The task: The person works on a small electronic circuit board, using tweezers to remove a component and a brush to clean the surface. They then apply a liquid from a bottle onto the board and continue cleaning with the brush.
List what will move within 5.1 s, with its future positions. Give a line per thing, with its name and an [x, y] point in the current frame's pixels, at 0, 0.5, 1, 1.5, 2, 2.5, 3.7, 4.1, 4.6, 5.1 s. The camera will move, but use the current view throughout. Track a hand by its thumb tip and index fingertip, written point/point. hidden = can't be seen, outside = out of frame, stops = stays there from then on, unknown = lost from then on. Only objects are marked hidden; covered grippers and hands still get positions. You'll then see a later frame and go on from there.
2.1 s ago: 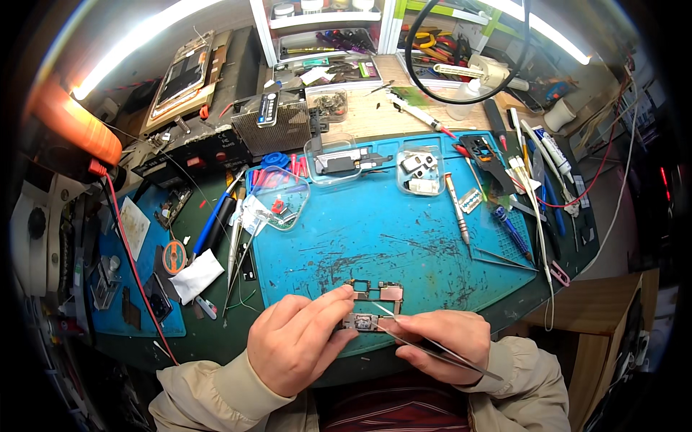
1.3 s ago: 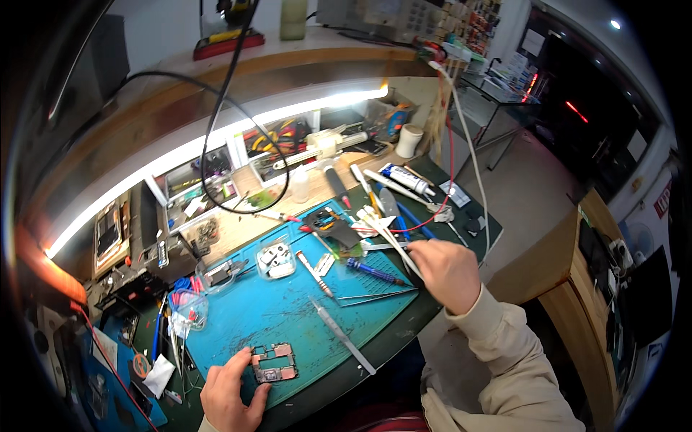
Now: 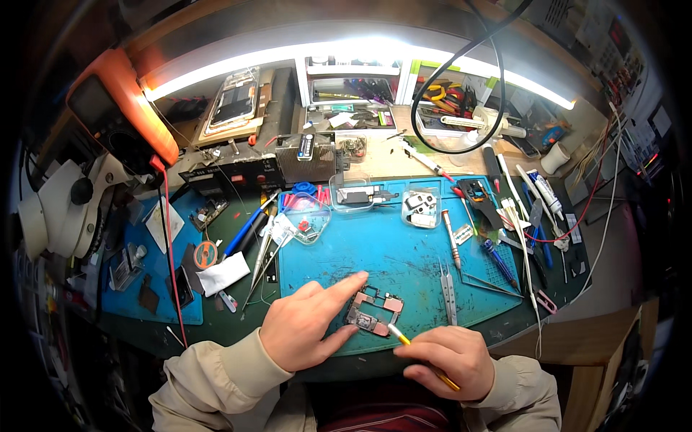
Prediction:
small phone circuit board: [374, 311] [302, 379] [212, 431] [388, 300] [386, 312] [386, 314] hidden [386, 315] stops
thin yellow-handled brush: [424, 360] [354, 365] [217, 420] [426, 309] [434, 340] [441, 336] [434, 336] [431, 335] [430, 334] [432, 354]
left hand: [346, 331]/[364, 279] [290, 417]/[262, 376] outside/[186, 404] [303, 364]/[290, 334] [361, 335]/[374, 285] [357, 338]/[374, 285] unknown
right hand: [406, 374]/[406, 351] [346, 379]/[332, 366] [241, 419]/[228, 421] [404, 297]/[407, 275] [432, 336]/[420, 325] [427, 352]/[426, 336] [421, 351]/[419, 336] [417, 351]/[415, 335] [416, 353]/[414, 334] [423, 372]/[418, 355]

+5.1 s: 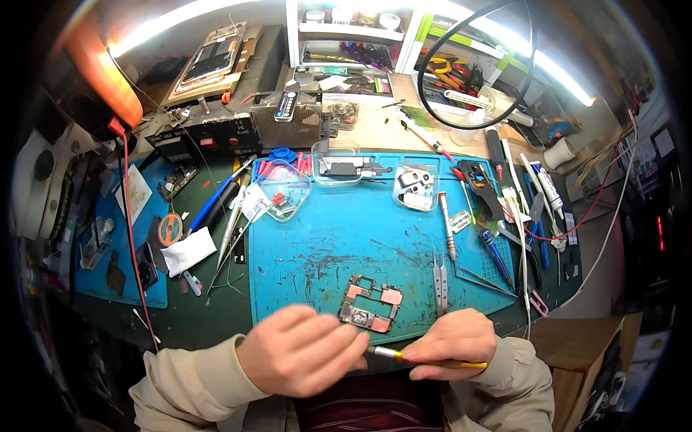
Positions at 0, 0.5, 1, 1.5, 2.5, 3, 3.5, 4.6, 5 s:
thin yellow-handled brush: [422, 360] [420, 336] [419, 337] [415, 340] [427, 348] [423, 347] [418, 347] [415, 345] [415, 375]
left hand: [352, 356]/[363, 335] [253, 384]/[236, 371] [335, 355]/[341, 305] [345, 363]/[350, 308] [246, 389]/[231, 374] [334, 373]/[325, 334] [343, 371]/[330, 331] [339, 365]/[334, 327] [349, 368]/[352, 353]
right hand: [407, 373]/[404, 355] [401, 349]/[401, 329] [400, 347]/[400, 329] [397, 349]/[394, 329] [409, 355]/[407, 340] [403, 354]/[401, 338] [398, 355]/[394, 337] [396, 357]/[393, 334] [402, 388]/[394, 374]

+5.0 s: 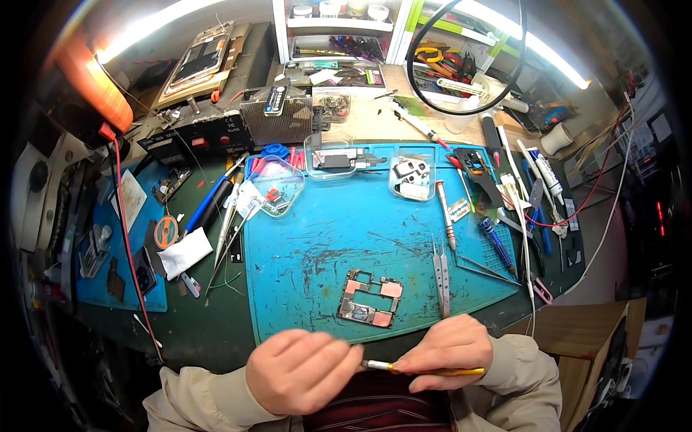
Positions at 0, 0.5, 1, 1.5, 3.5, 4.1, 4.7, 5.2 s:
thin yellow-handled brush: [419, 369] [427, 341] [431, 370] [458, 274] stops
blue toothbrush: [545, 230] [545, 230] [545, 230] [545, 230] hidden [488, 94] [481, 334] [380, 390]
small translucent squeeze bottle: hidden hidden hidden hidden hidden hidden [411, 368] [269, 372]
left hand: [352, 364]/[354, 350] [334, 351]/[318, 337] [340, 363]/[337, 357] [164, 345]/[152, 337] [58, 279]/[50, 284] [121, 312]/[124, 290] [399, 409]/[398, 345] [256, 377]/[261, 363]
right hand: [407, 383]/[398, 369] [408, 349]/[406, 329] [418, 383]/[404, 366] [520, 230]/[520, 215] unknown

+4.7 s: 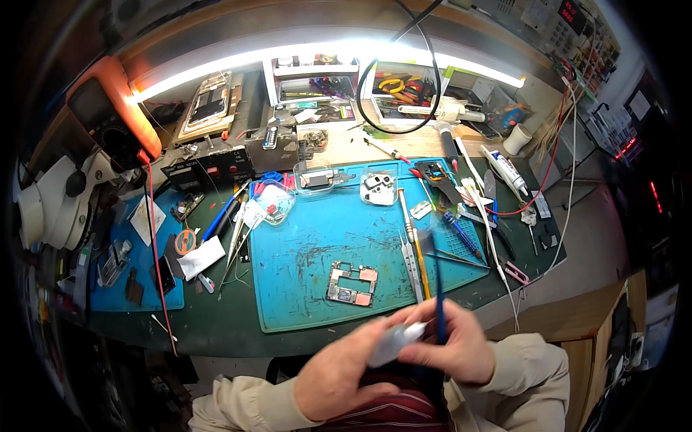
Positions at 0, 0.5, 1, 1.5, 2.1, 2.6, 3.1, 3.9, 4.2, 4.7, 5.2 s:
blue toothbrush: [439, 297] [367, 367] [449, 253] hidden hidden [505, 209] stops
small translucent squeeze bottle: [391, 343] [269, 355] [250, 341] [251, 315] [258, 313] [276, 324] [322, 328] [315, 322] [273, 280] stops
small white cleaning wipe: [476, 198] [476, 198] [476, 198] [460, 195] [456, 202] [453, 225] [380, 326] [376, 324] [340, 281] [338, 293] [356, 297]
left hand: [388, 387]/[374, 320] [259, 364]/[261, 342] [259, 351]/[233, 310] [257, 326]/[235, 289] [266, 321]/[250, 290] [284, 339]/[265, 300] [301, 337]/[318, 310] [298, 332]/[312, 302] [284, 296]/[268, 259] [325, 340]/[322, 301] [327, 332]/[324, 288]
right hand: [402, 346]/[401, 314] [386, 374]/[353, 357] [460, 289]/[452, 257] [461, 191]/[462, 187] [449, 200]/[450, 193] [449, 220]/[440, 214] [368, 321]/[358, 317] [368, 315]/[360, 311] [361, 297]/[351, 284] [366, 317]/[343, 294] [388, 312]/[362, 292]

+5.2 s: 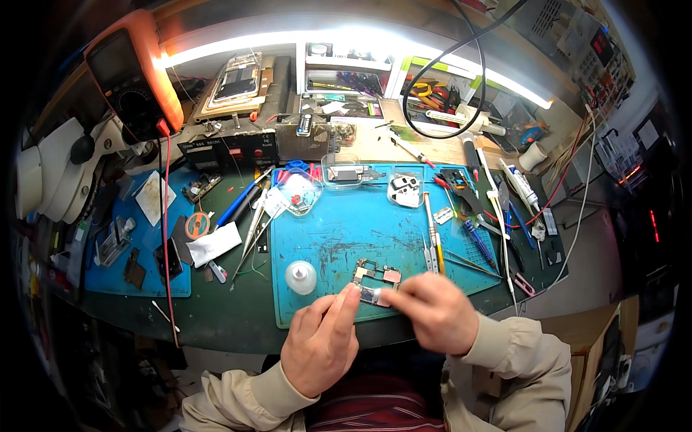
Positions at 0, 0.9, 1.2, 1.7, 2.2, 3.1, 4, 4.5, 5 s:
blue toothbrush: [521, 224] [521, 224] [521, 224] [521, 224] [521, 224] [521, 224] [514, 211] [487, 287] [410, 347]
small translucent squeeze bottle: [301, 276] [301, 276] [301, 276] [301, 276] [301, 276] [301, 276] [294, 285] [311, 301] [332, 326]
small white cleaning wipe: [379, 296] [373, 295] [366, 290] [364, 302] [365, 294] [483, 235] stops
left hand: [344, 329]/[353, 284] [344, 328]/[355, 288] [344, 326]/[356, 288] [342, 327]/[355, 290] [343, 334]/[352, 299] [294, 343]/[254, 306] [292, 299]/[278, 263] [293, 314]/[302, 282] [316, 328]/[333, 312]
right hand: [408, 313]/[386, 291] [401, 314]/[379, 292] [388, 312]/[368, 289] [390, 316]/[371, 291] [389, 322]/[373, 296] [455, 286]/[460, 267] [510, 213]/[513, 204] [477, 301]/[458, 270] [431, 357]/[394, 347]

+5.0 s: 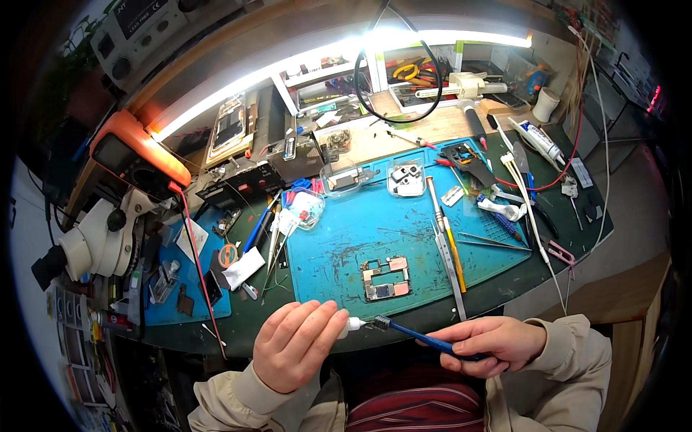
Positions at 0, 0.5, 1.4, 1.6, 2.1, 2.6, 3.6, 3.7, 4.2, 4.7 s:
blue toothbrush: [430, 340] [434, 342] [423, 283] [431, 286] [433, 285] [435, 285] [441, 296] [424, 302] [423, 304] [429, 292]
small translucent squeeze bottle: [341, 326] [344, 330] [313, 288] stops
left hand: [333, 329]/[342, 313] [335, 331]/[343, 316] [375, 359]/[365, 329] [395, 343]/[372, 308] [396, 342]/[373, 309] [396, 342]/[372, 309] [395, 341]/[373, 309] stops
right hand: [456, 348]/[421, 341] [456, 351]/[423, 343] [466, 298]/[435, 282] [480, 294]/[446, 281] [481, 302]/[445, 284] [485, 312]/[455, 285] [490, 316]/[457, 291] [479, 320]/[446, 298] [480, 323]/[447, 301] [486, 306]/[452, 283]

